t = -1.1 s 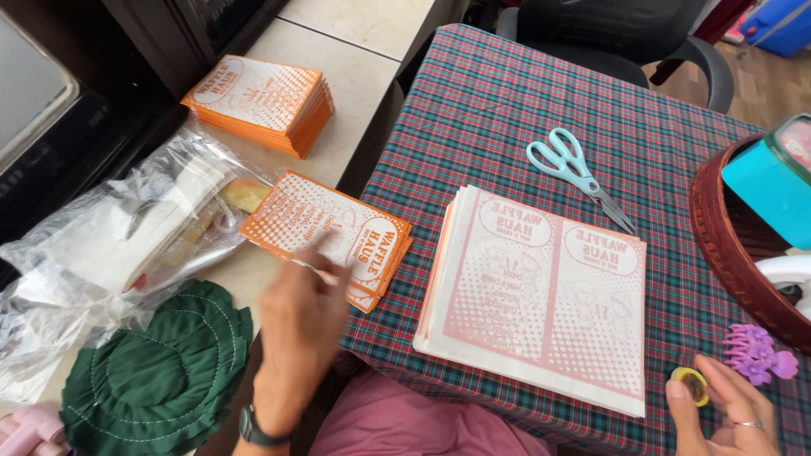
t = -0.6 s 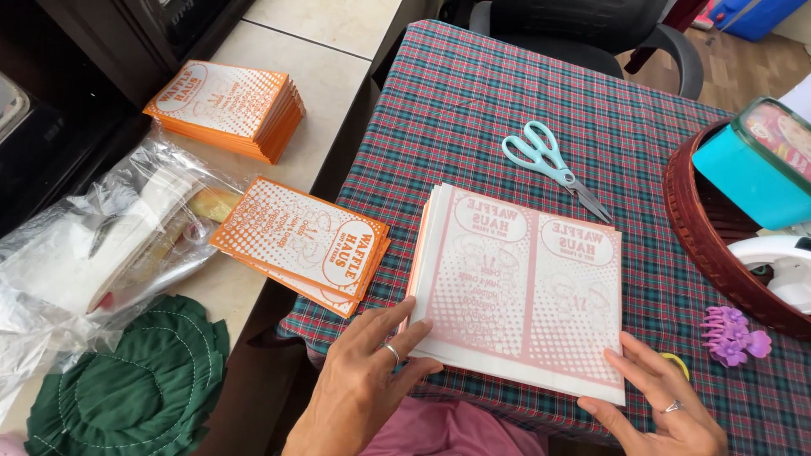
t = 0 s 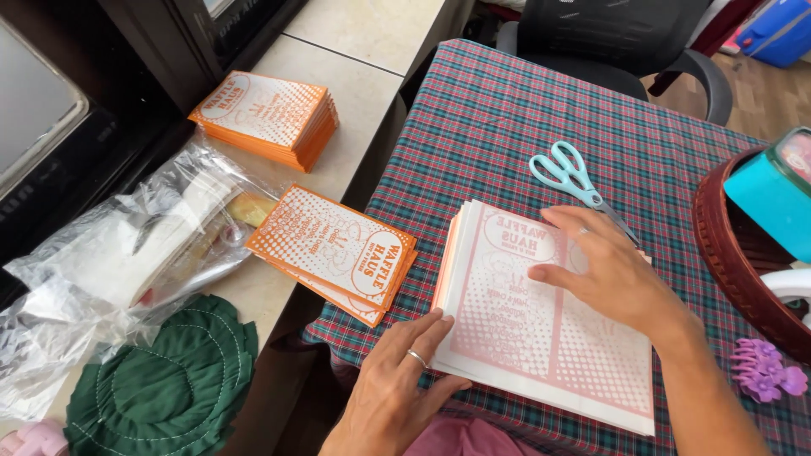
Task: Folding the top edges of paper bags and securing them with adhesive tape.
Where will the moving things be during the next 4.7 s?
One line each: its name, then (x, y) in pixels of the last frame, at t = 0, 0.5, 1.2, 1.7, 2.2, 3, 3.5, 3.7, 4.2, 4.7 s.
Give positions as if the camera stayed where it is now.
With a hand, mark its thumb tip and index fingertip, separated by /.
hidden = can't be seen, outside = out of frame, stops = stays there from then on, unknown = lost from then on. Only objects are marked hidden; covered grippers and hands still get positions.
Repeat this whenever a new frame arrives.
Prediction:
left hand: (469, 380)/(447, 319) (472, 393)/(438, 301) (506, 317)/(459, 262) (584, 403)/(598, 366) (583, 423)/(583, 372) (463, 378)/(442, 335) (462, 372)/(444, 342) (462, 372)/(443, 340) (455, 371)/(446, 345) (459, 376)/(443, 333)
right hand: (535, 275)/(545, 215) (569, 271)/(583, 217) (637, 332)/(654, 307) (592, 257)/(594, 229) (599, 271)/(598, 241) (630, 450)/(642, 370) (625, 440)/(635, 388) (623, 436)/(636, 388) (626, 434)/(641, 398) (623, 432)/(639, 385)

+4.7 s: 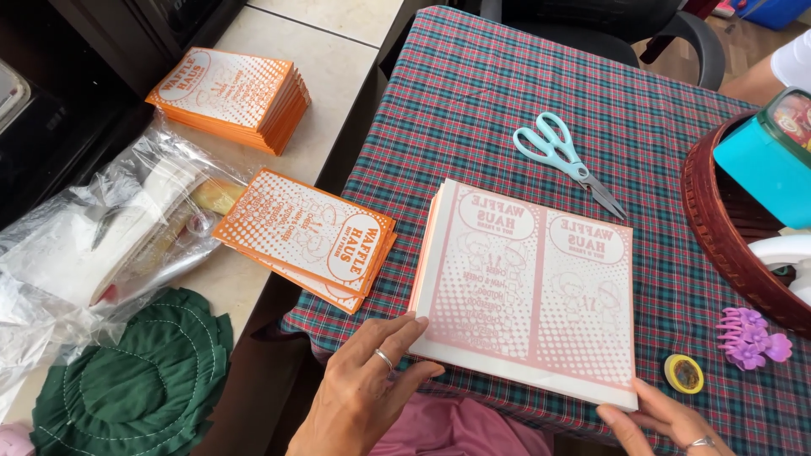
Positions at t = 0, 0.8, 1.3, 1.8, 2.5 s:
left hand: (440, 366)/(420, 323) (527, 369)/(523, 337) (442, 368)/(416, 319) (431, 356)/(422, 333) (434, 353)/(423, 336)
right hand: (611, 411)/(628, 364) (516, 234)/(537, 204) (628, 393)/(653, 324) (620, 421)/(629, 364) (624, 397)/(633, 358)

